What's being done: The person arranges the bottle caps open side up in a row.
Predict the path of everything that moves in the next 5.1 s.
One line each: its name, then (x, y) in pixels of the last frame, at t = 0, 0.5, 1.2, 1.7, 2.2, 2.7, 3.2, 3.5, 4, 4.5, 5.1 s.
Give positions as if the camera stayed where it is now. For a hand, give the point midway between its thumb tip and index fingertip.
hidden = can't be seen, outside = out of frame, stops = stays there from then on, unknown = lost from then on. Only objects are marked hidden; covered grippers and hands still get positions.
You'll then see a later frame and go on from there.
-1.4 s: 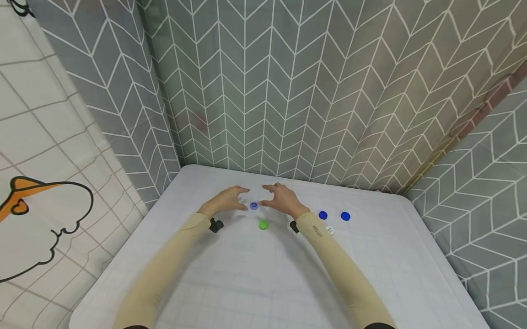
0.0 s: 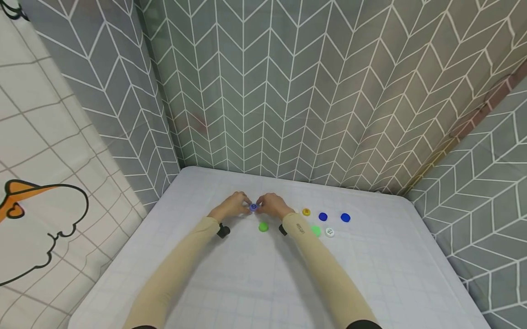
translucent blue bottle cap: (254, 207) (254, 207) (256, 207) (254, 213) (249, 243) (251, 249) (254, 243) (255, 238) (256, 232) (255, 235) (256, 238)
left hand: (249, 210) (250, 211) (252, 209) (250, 215) (245, 245) (248, 252) (251, 245) (251, 242) (253, 235) (250, 234) (253, 242)
right hand: (254, 209) (253, 210) (255, 209) (252, 215) (248, 245) (250, 253) (251, 246) (252, 242) stops

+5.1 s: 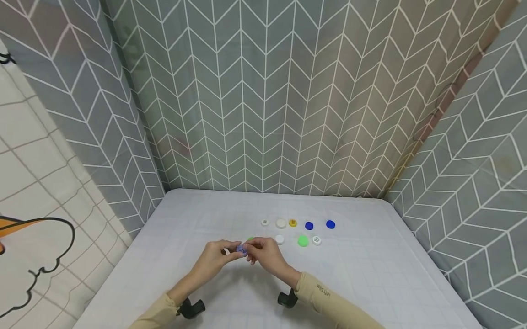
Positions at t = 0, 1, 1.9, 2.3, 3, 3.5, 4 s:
translucent blue bottle cap: (242, 249) (235, 260) (240, 259) stops
left hand: (240, 253) (233, 265) (237, 263) (237, 264) (238, 243) (243, 240) (246, 242)
right hand: (240, 250) (233, 265) (240, 263) (242, 263) (252, 247) stops

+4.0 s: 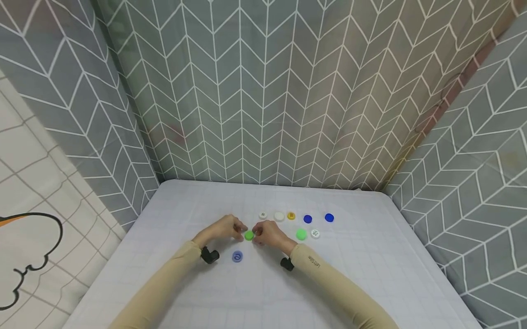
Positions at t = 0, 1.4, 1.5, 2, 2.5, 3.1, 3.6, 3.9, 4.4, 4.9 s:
green bottle cap: (249, 235) (253, 222) (254, 220) (260, 215) (261, 215) (262, 212) (262, 211) (261, 212) (259, 215) (260, 222)
left hand: (242, 237) (249, 225) (251, 223) (257, 219) (257, 217) (258, 214) (257, 213) (257, 213) (257, 217) (259, 225)
right hand: (250, 238) (253, 225) (254, 223) (260, 218) (262, 217) (263, 216) (261, 214) (260, 214) (258, 216) (259, 225)

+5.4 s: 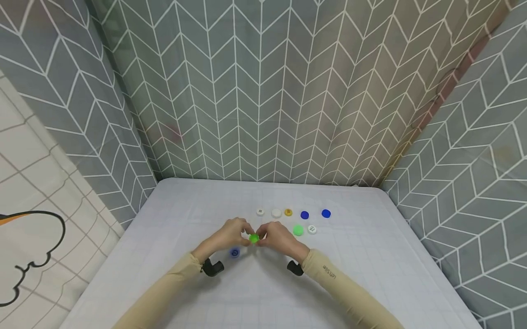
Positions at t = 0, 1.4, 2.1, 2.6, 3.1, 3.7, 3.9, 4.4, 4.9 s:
green bottle cap: (254, 239) (251, 254) stops
left hand: (251, 243) (249, 253) (252, 209) (253, 210) (256, 217) (258, 217) (259, 215) (264, 212) (261, 217)
right hand: (253, 244) (253, 254) (264, 215) (265, 211) (261, 216) (261, 216) (262, 214) (265, 212) (263, 218)

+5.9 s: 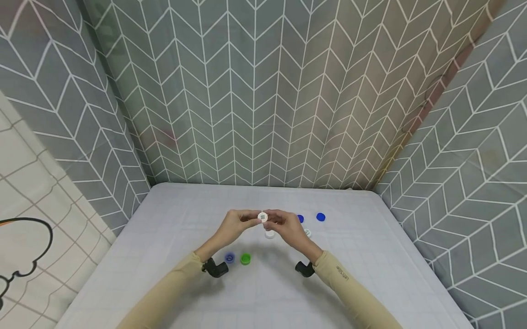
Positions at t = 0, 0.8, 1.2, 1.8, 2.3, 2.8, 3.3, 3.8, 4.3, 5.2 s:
small white bottle cap with printed mark: (263, 217) (263, 219) (262, 219) (264, 229) (264, 247) (263, 255) (263, 257) stops
left hand: (259, 220) (261, 222) (261, 222) (262, 233) (262, 252) (261, 261) (260, 263) (259, 261) (263, 224) (267, 221)
right hand: (261, 221) (264, 220) (261, 222) (262, 233) (263, 252) (262, 260) (262, 262) (264, 259) (273, 229) (274, 220)

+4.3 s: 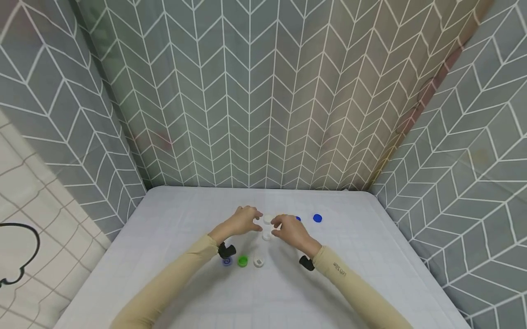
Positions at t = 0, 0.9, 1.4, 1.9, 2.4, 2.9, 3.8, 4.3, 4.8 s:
off-white bottle cap: (268, 219) (268, 219) (268, 218) (270, 218) (272, 209) (270, 206) (271, 216) stops
left hand: (260, 225) (264, 223) (265, 223) (266, 222) (268, 213) (267, 210) (267, 219) (269, 216) (268, 215)
right hand: (270, 230) (271, 222) (270, 223) (271, 222) (273, 214) (271, 211) (273, 217) stops

